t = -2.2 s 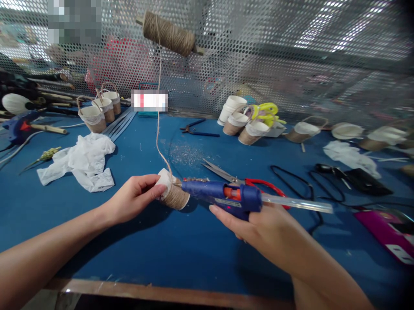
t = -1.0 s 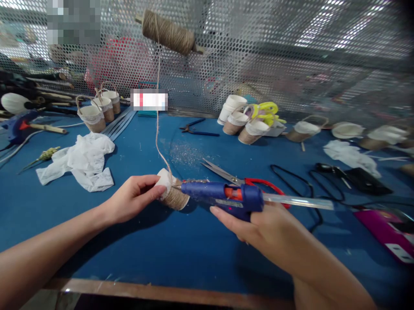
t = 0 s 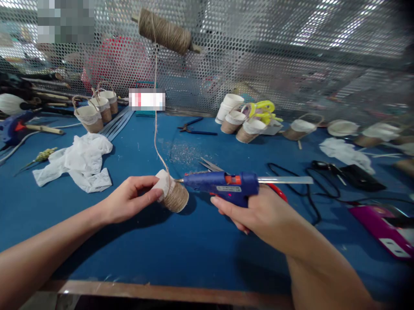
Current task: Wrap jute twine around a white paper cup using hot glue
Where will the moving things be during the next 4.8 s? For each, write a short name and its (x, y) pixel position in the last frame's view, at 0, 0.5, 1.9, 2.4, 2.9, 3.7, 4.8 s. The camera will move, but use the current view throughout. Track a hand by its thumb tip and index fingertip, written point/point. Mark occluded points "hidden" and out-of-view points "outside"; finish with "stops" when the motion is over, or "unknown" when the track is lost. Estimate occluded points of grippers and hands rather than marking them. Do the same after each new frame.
blue hot glue gun: (224, 185) (225, 186) (227, 191) (224, 196) (222, 200) (221, 185) (225, 191)
right hand: (209, 197)/(233, 217) (209, 200)/(224, 211) (215, 209)/(225, 219) (218, 213)/(217, 226) (230, 210)/(207, 219) (208, 197)/(228, 213) (223, 206)/(213, 216)

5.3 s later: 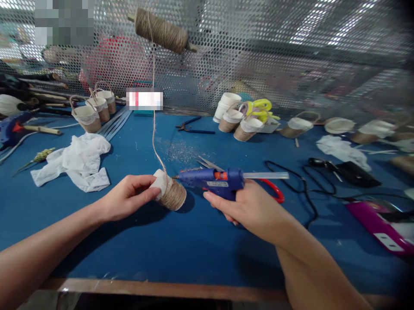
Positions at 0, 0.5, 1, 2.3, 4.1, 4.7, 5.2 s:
twine-wrapped white paper cup: (169, 190) (167, 195) (166, 195) (178, 209) (178, 195) (167, 188) (170, 196)
blue hot glue gun: (213, 181) (227, 145) (212, 150) (220, 156) stops
jute twine strand: (153, 136) (153, 136) (153, 136) (181, 128) (167, 137) (153, 131) (161, 117)
left hand: (161, 189)/(165, 197) (160, 196)/(164, 200) (158, 193)/(161, 202) (166, 208)/(161, 222) (163, 202)/(161, 210) (162, 188)/(164, 191) (166, 194)/(167, 200)
right hand: (204, 194)/(220, 207) (220, 152)/(223, 159) (199, 146)/(198, 152) (179, 176)/(184, 184) (179, 174)/(174, 178) (171, 167)/(170, 163) (150, 87)/(151, 92)

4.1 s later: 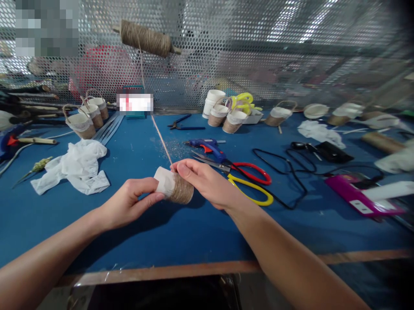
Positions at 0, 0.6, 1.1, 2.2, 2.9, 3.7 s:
twine-wrapped white paper cup: (175, 186) (164, 181) (168, 188) (174, 239) (171, 186) (167, 185)
jute twine strand: (159, 134) (147, 131) (153, 118) (154, 135) (156, 119) (156, 119)
left hand: (161, 193)/(161, 202) (160, 180)/(162, 184) (164, 185)/(165, 192) (157, 231)/(165, 231) (165, 188)/(168, 192) (163, 193)/(166, 198)
right hand: (174, 166)/(170, 171) (166, 161)/(165, 159) (140, 91)/(141, 96) (185, 223)/(185, 224) (195, 162)/(191, 160) (206, 163)/(207, 162)

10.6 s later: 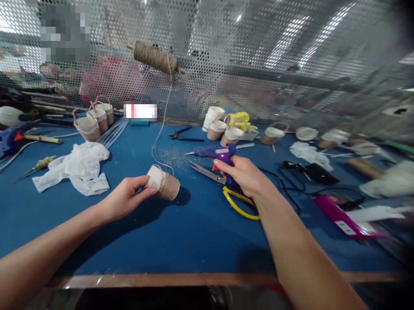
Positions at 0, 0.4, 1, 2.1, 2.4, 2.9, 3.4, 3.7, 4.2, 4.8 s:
twine-wrapped white paper cup: hidden (165, 186) (174, 207) (177, 211) (176, 210) (170, 204) (171, 203) (172, 206) stops
blue hot glue gun: (217, 155) (207, 158) stops
jute twine strand: (162, 127) (162, 127) (158, 135) (162, 139) stops
right hand: (211, 161)/(214, 166) (198, 154)/(196, 158) (173, 165)/(160, 187) (196, 175)/(194, 173) (193, 168)/(194, 171) (198, 165)/(199, 168) (194, 165)/(197, 169) (191, 167)/(193, 170) (184, 172)/(186, 175) (174, 178)/(177, 181)

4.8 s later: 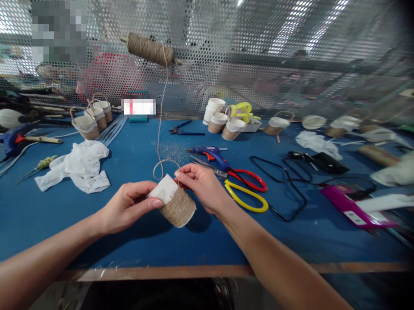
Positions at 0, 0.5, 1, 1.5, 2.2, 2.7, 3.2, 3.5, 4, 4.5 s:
twine-wrapped white paper cup: (173, 201) (164, 182) (163, 180) (161, 183) (167, 184) stops
blue hot glue gun: (212, 156) (212, 156) (212, 156) (212, 156) (212, 156) (210, 153) (213, 161) (212, 177) (210, 182) (211, 180)
left hand: (162, 202)/(165, 203) (158, 183)/(162, 178) (165, 196)/(165, 176) (159, 187)/(162, 177) (162, 187)/(168, 186) (160, 184)/(166, 181) (161, 187)/(167, 188) stops
right hand: (173, 173)/(177, 176) (177, 176)/(171, 177) (170, 192)/(170, 170) (168, 200)/(168, 174) (208, 148)/(208, 149) (210, 154)/(212, 151) (208, 175)/(205, 175) (203, 192)/(225, 209) (206, 190)/(204, 198) (208, 190)/(206, 198)

